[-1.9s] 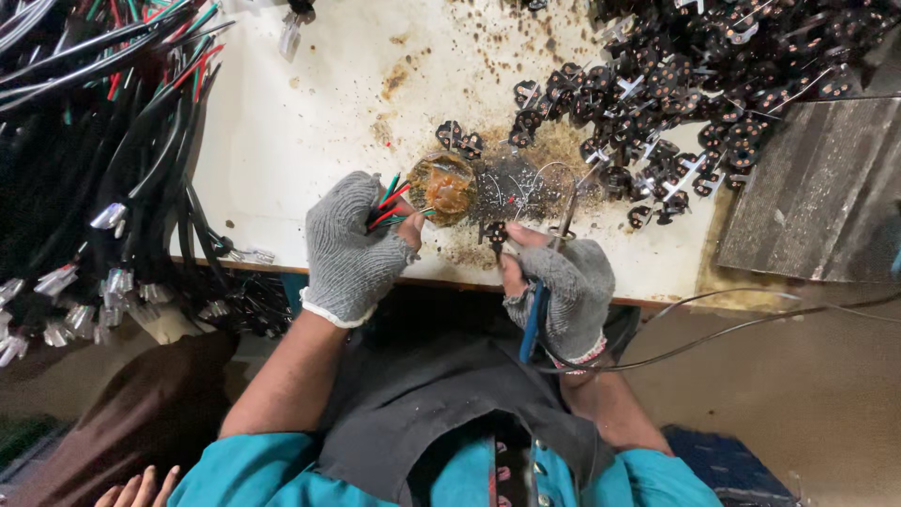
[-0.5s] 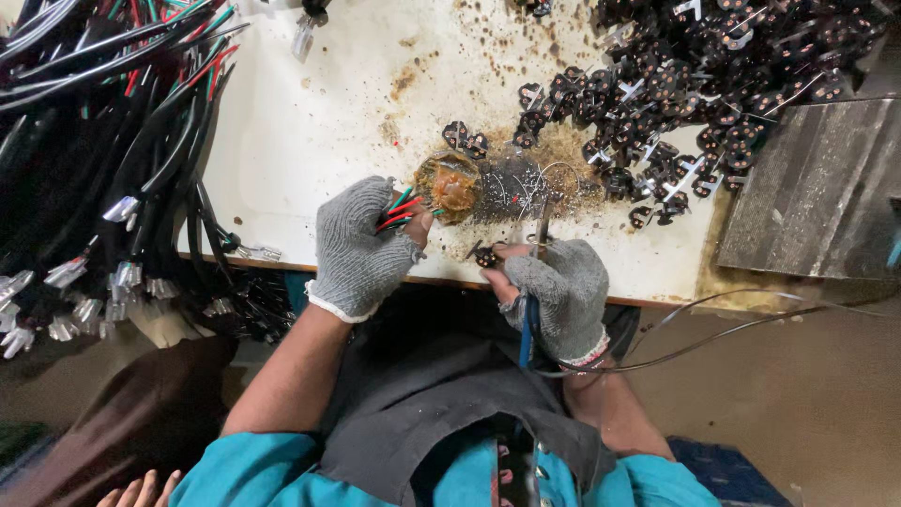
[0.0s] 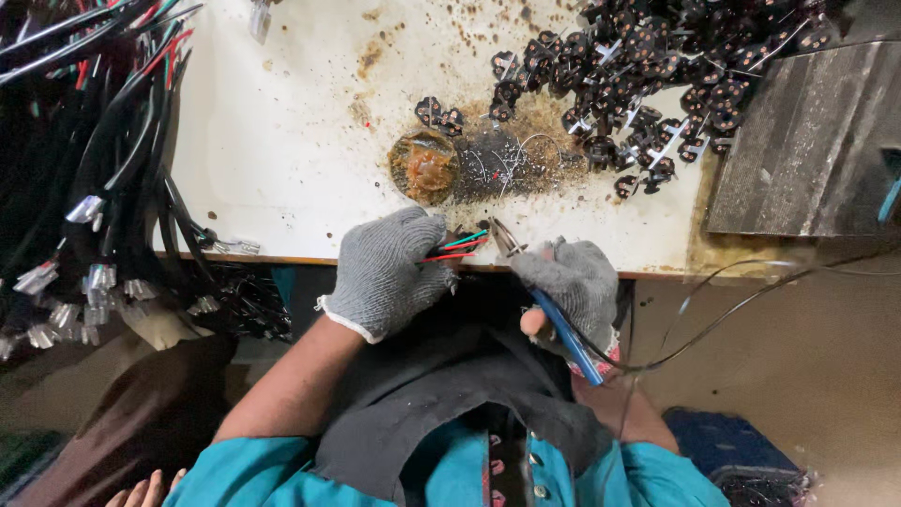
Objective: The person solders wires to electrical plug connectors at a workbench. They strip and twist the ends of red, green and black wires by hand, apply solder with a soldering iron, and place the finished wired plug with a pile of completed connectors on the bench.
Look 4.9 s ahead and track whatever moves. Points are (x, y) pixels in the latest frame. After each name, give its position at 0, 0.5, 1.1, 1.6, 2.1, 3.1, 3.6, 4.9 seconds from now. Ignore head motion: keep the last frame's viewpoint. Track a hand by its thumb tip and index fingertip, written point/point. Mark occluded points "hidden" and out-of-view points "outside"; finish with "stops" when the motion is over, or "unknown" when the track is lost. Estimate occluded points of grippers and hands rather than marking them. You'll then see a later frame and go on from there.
blue-handled soldering iron: (545, 301) (580, 312) (538, 329) (529, 335) (543, 337) (542, 318) (538, 323) (574, 341)
cable with red, green and black wires: (448, 249) (509, 251) (480, 262) (467, 268) (472, 277) (466, 267) (464, 269) (470, 294)
left hand: (464, 274)/(441, 265) (506, 269)/(496, 251) (473, 276)/(463, 262) (461, 286)/(448, 270) (465, 295)/(452, 282) (457, 282)/(441, 271) (456, 285)/(441, 273) (463, 311)/(449, 300)
right hand: (519, 324)/(525, 266) (550, 298)/(548, 284) (517, 313)/(507, 300) (510, 317)/(498, 305) (514, 323)/(513, 303) (509, 302)/(508, 283) (503, 309)/(500, 287) (552, 320)/(554, 295)

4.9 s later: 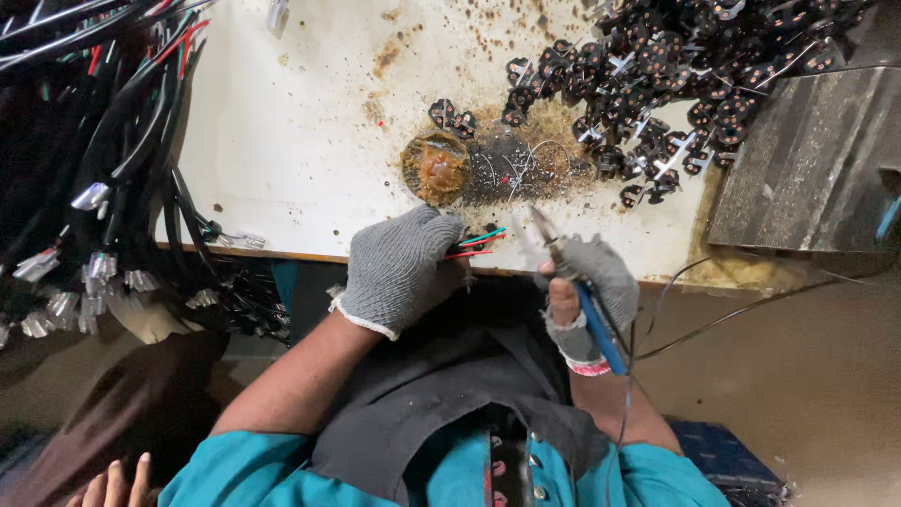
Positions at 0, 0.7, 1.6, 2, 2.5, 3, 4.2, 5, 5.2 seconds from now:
blue-handled soldering iron: (580, 293) (537, 265) (541, 240) (604, 270) (582, 272) (594, 355) (559, 394) (590, 237) (583, 248)
cable with red, green and black wires: (469, 245) (466, 257) (475, 233) (500, 252) (504, 257) (484, 316) (444, 355) (383, 149) (371, 156)
round black plug connector: (472, 242) (472, 242) (472, 242) (487, 255) (479, 254) (471, 252) (457, 255) (374, 127) (361, 125)
left hand: (460, 265)/(445, 250) (460, 276)/(442, 260) (471, 253)/(454, 232) (491, 272)/(484, 258) (494, 278)/(487, 267) (495, 337)/(493, 331) (477, 379)/(456, 367) (414, 162)/(388, 164) (402, 167)/(382, 167)
right hand: (557, 268)/(560, 245) (489, 257)/(518, 233) (495, 228)/(527, 209) (531, 275)/(540, 262) (515, 260)/(542, 261) (521, 333)/(528, 339) (490, 378)/(493, 372) (525, 207)/(532, 205) (523, 222)/(535, 220)

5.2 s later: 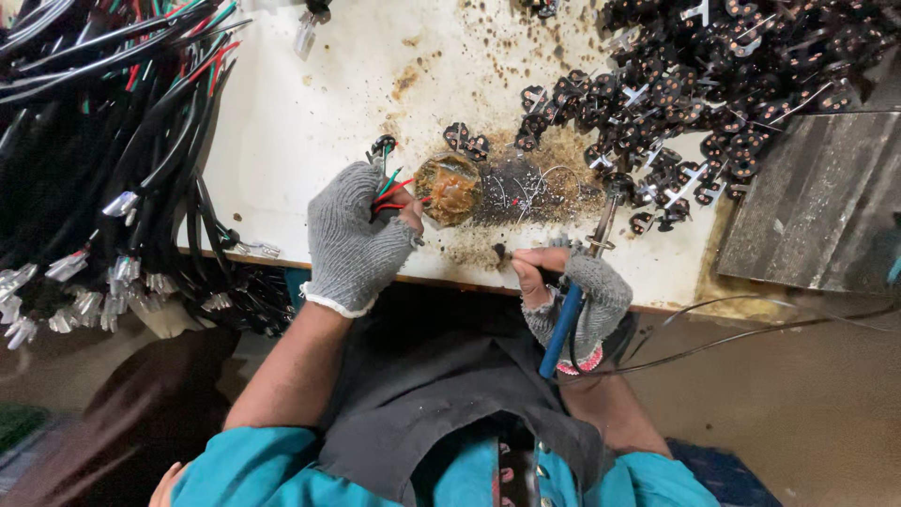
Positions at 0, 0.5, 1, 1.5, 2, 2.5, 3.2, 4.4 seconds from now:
blue-handled soldering iron: (576, 290) (563, 360) (549, 384) (530, 345) (527, 327) (530, 346) (536, 384) (512, 367)
cable with red, green and black wires: (387, 196) (409, 337) (464, 368) (466, 303) (471, 296) (473, 318) (466, 297) (449, 288)
round black plug connector: (383, 145) (446, 303) (485, 365) (485, 307) (483, 300) (488, 321) (474, 299) (457, 295)
left hand: (414, 207)/(396, 206) (423, 376)/(412, 367) (475, 392)/(458, 373) (472, 316)/(445, 306) (469, 315)/(452, 297) (473, 329)/(462, 310) (464, 305)/(447, 300) (448, 295)/(428, 293)
right hand: (522, 262)/(533, 260) (499, 334)/(523, 343) (506, 370)/(505, 362) (475, 339)/(503, 323) (474, 320)/(505, 296) (472, 348)/(500, 314) (507, 360)/(507, 350) (487, 350)/(483, 324)

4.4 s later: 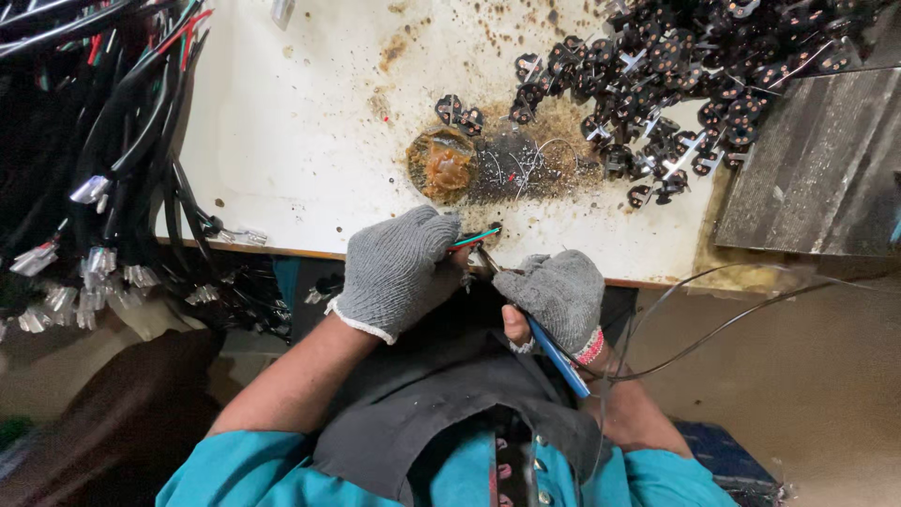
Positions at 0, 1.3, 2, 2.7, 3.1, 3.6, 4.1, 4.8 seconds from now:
blue-handled soldering iron: (532, 324) (536, 321) (545, 326) (685, 262) (571, 310) (556, 303) (547, 280) (553, 249)
cable with red, green and black wires: (465, 242) (465, 241) (462, 243) (470, 259) (471, 272) (483, 270) (456, 273) (454, 273)
round black plug connector: (473, 251) (473, 246) (471, 246) (477, 262) (478, 276) (488, 278) (461, 280) (461, 279)
round black plug connector: (639, 196) (639, 196) (639, 196) (634, 194) (524, 252) (509, 242) (519, 210) (527, 180)
left hand: (464, 250)/(444, 248) (465, 251)/(446, 246) (461, 252)/(443, 250) (472, 269)/(447, 266) (470, 284)/(450, 275) (482, 284)/(463, 274) (455, 288)/(436, 281) (451, 288)/(434, 280)
right hand: (504, 309)/(500, 281) (511, 300)/(503, 282) (522, 312)/(524, 293) (636, 218)/(674, 222) (527, 293)/(525, 284) (514, 276)/(526, 271) (506, 248)/(526, 244) (511, 212)/(544, 203)

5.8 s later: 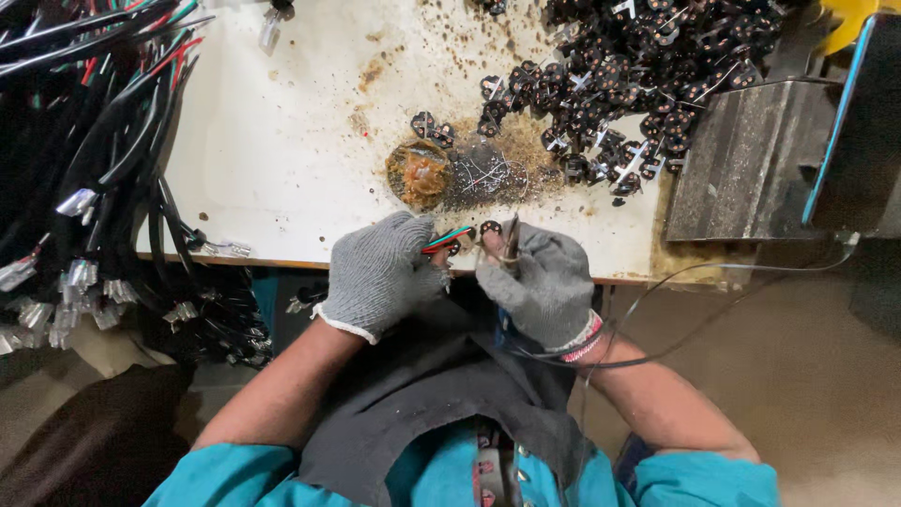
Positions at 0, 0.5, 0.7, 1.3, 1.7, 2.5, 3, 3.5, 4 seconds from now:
blue-handled soldering iron: (507, 289) (517, 289) (513, 281) (589, 337) (568, 368) (559, 315) (559, 313) (562, 311) (592, 282)
cable with red, green and black wires: (441, 242) (443, 259) (447, 258) (465, 334) (480, 349) (458, 317) (465, 313) (460, 317) (379, 247)
round black plug connector: (450, 246) (461, 264) (463, 261) (445, 270) (435, 285) (444, 273) (449, 262) (447, 265) (352, 193)
left hand: (448, 254)/(424, 244) (455, 274)/(426, 264) (452, 269)/(437, 260) (444, 357)/(462, 324) (462, 358)/(465, 336) (470, 332)/(457, 315) (467, 326)/(467, 309) (473, 324)/(467, 309) (401, 239)/(386, 243)
right hand: (490, 264)/(480, 264) (459, 291)/(493, 274) (471, 268)/(470, 241) (506, 359)/(522, 301) (493, 355)/(507, 347) (485, 322)/(508, 311) (497, 321)/(537, 284) (499, 310)/(538, 285) (529, 255)/(539, 256)

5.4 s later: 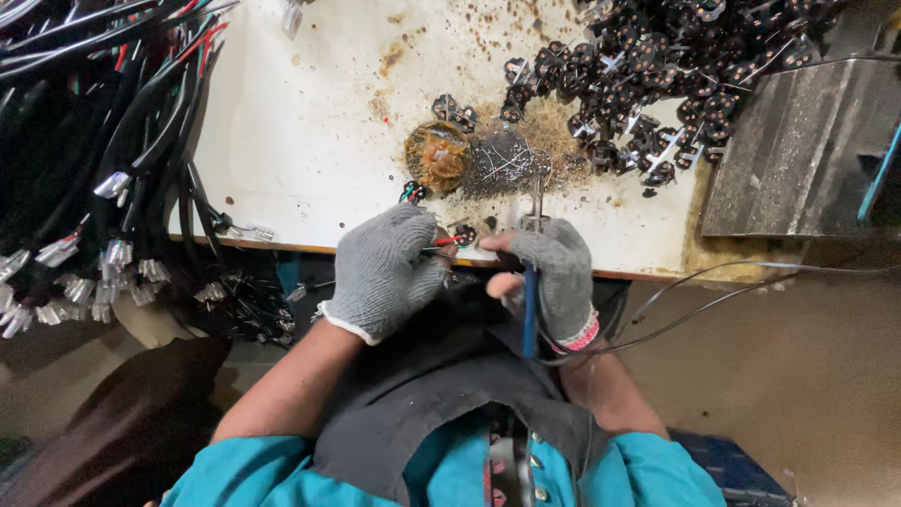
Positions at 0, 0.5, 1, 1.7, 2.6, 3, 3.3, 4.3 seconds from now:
blue-handled soldering iron: (532, 268) (542, 284) (532, 287) (508, 292) (510, 289) (515, 302) (514, 300) (510, 231)
cable with red, green and black wires: (438, 245) (451, 230) (453, 226) (445, 213) (441, 211) (444, 224) stops
round black plug connector: (414, 192) (422, 181) (419, 176) (409, 168) (406, 164) (409, 175) (408, 175) (402, 171)
left hand: (449, 253)/(434, 235) (458, 238)/(446, 226) (456, 234)/(442, 229) (446, 218)/(427, 223) (443, 215)/(425, 217) (444, 229)/(431, 229) (444, 226)/(431, 227) (434, 228)/(425, 222)
right hand: (475, 285)/(492, 241) (508, 293)/(519, 249) (503, 274)/(506, 253) (488, 281)/(481, 263) (489, 270)/(478, 260) (499, 286)/(480, 268) (489, 286)/(473, 270) (471, 230)/(479, 200)

